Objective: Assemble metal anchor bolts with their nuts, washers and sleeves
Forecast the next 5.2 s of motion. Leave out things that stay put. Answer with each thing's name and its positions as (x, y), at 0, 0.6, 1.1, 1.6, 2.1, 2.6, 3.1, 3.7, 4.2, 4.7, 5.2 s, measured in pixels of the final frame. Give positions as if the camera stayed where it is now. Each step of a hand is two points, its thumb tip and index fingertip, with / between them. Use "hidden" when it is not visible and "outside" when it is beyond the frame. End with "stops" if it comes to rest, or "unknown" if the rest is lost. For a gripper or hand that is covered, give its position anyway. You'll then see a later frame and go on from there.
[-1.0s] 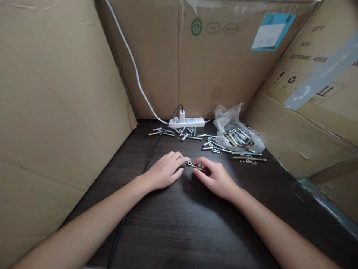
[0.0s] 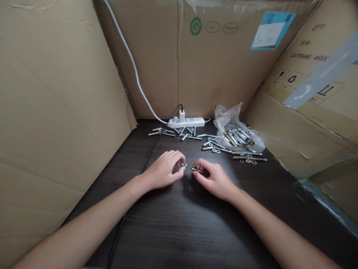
silver hex nut: (184, 164) (191, 169) (192, 170) (191, 174) (192, 172) (191, 173) (192, 173) (192, 174) stops
left hand: (183, 168)/(183, 167) (189, 173)/(193, 170) (189, 174)/(195, 170) (191, 175)/(187, 179) (188, 176)/(192, 172) (191, 176)/(189, 176) (188, 177)/(193, 171) (191, 177)/(190, 176) (192, 175)/(188, 178) (191, 179)/(194, 173) (191, 178)/(197, 173)
right hand: (195, 174)/(194, 173) (194, 173)/(194, 175) (194, 175)/(195, 177) (192, 180)/(193, 181) (192, 179)/(195, 182) (192, 178)/(195, 183) (194, 178)/(194, 181) (194, 179)/(195, 182) (193, 181)/(194, 183) stops

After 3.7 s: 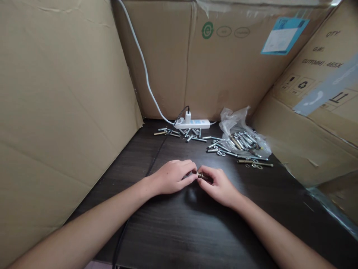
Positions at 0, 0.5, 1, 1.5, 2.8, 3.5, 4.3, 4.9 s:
brass anchor bolt with sleeve: (204, 177) (204, 177) (204, 176) (204, 176) (197, 163) (251, 136) hidden hidden
silver hex nut: (198, 175) (199, 175) (199, 174) (201, 175) (189, 161) hidden hidden hidden
silver threaded bolt: (230, 154) (230, 154) (230, 154) (230, 154) (230, 154) (230, 154) (225, 151) (216, 156)
silver metal sleeve: (213, 151) (213, 151) (213, 151) (213, 151) (213, 151) (213, 151) (213, 151) (200, 153)
silver hex nut: (219, 153) (219, 153) (219, 153) (219, 153) (219, 153) (219, 153) (219, 153) (208, 157)
thin metal washer: (223, 155) (223, 155) (223, 155) (223, 155) (223, 155) (223, 155) (223, 155) (212, 159)
left hand: (197, 177)/(195, 177) (198, 176)/(193, 179) (197, 179)/(199, 174) (197, 178)/(203, 174) (187, 165)/(188, 160) (185, 166)/(188, 165) stops
right hand: (199, 180)/(200, 183) (199, 181)/(199, 183) (198, 180)/(198, 183) (199, 180)/(197, 183) (204, 167)/(202, 168) (252, 138)/(252, 139) (233, 154)/(228, 150) (217, 158)/(212, 157)

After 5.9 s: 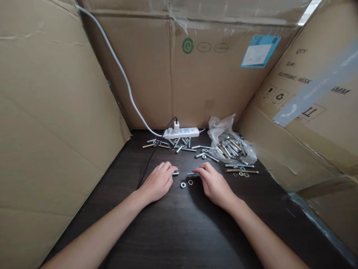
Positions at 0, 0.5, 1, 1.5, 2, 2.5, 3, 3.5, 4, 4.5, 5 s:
silver threaded bolt: (194, 174) (193, 175) (193, 176) (195, 175) (198, 174) (199, 170) (190, 174) (191, 179) (194, 182) (198, 181) (206, 185)
silver metal sleeve: (176, 173) (179, 151) (184, 170) (184, 170) (190, 176) (191, 175) (186, 177) (187, 182) (195, 184) (202, 185) (211, 187)
left hand: (171, 175)/(179, 173) (174, 161)/(182, 159) (185, 168)/(182, 166) (188, 168)/(183, 168) (194, 178)/(193, 176) (193, 179)/(193, 176) (192, 177)/(193, 174) (194, 182)/(197, 180) (197, 187)/(200, 180) (195, 183)/(197, 185) (197, 185)/(196, 187)
right hand: (204, 177)/(192, 171) (201, 180)/(192, 176) (200, 180)/(192, 177) (201, 179)/(193, 175) (204, 175)/(196, 171) (205, 173)/(205, 166) (199, 182)/(195, 172) (200, 185)/(194, 180) (196, 182)/(200, 192) (201, 177)/(199, 178) (207, 176)/(201, 184)

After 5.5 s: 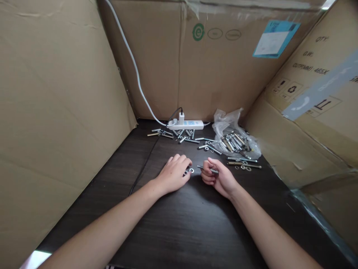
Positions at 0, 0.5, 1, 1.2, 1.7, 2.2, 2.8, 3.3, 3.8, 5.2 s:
silver hex nut: (185, 173) (185, 173) (185, 173) (185, 173) (185, 173) (185, 173) (185, 173) (190, 167) (195, 168) (194, 165)
thin metal washer: (191, 170) (191, 170) (193, 169) (194, 169) (197, 170) (198, 170) (199, 169) (200, 170) (201, 171) (200, 168)
left hand: (191, 172)/(192, 169) (191, 173)/(193, 171) (193, 170)/(192, 170) (195, 167)/(193, 170) (196, 171)/(196, 174) (196, 172)/(195, 173) (186, 175)/(180, 172) (192, 168)/(187, 171) (195, 171)/(196, 171) (192, 167)/(196, 167)
right hand: (208, 158)/(212, 174) (205, 162)/(211, 175) (205, 163)/(211, 176) (202, 166)/(209, 178) (202, 164)/(202, 179) (202, 164)/(198, 171) (202, 163)/(197, 170) (205, 160)/(199, 170) (206, 160)/(200, 170) (205, 159)/(198, 168)

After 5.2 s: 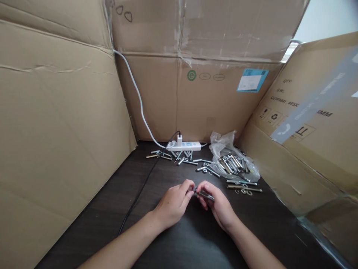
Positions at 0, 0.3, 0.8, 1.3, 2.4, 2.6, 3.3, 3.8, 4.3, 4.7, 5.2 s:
left hand: (192, 192)/(196, 192) (194, 194)/(197, 191) (193, 189)/(193, 199) (193, 194)/(197, 197) (196, 198)/(198, 199) (193, 194)/(195, 193) (194, 191)/(195, 200) (196, 199)/(199, 195) (198, 195)/(197, 204) (195, 195)/(197, 195) (195, 198)/(198, 194)
right hand: (204, 184)/(198, 193) (204, 184)/(198, 193) (204, 184)/(197, 194) (202, 185)/(199, 192) (202, 187)/(200, 196) (202, 187)/(200, 195) (198, 194)/(200, 196) stops

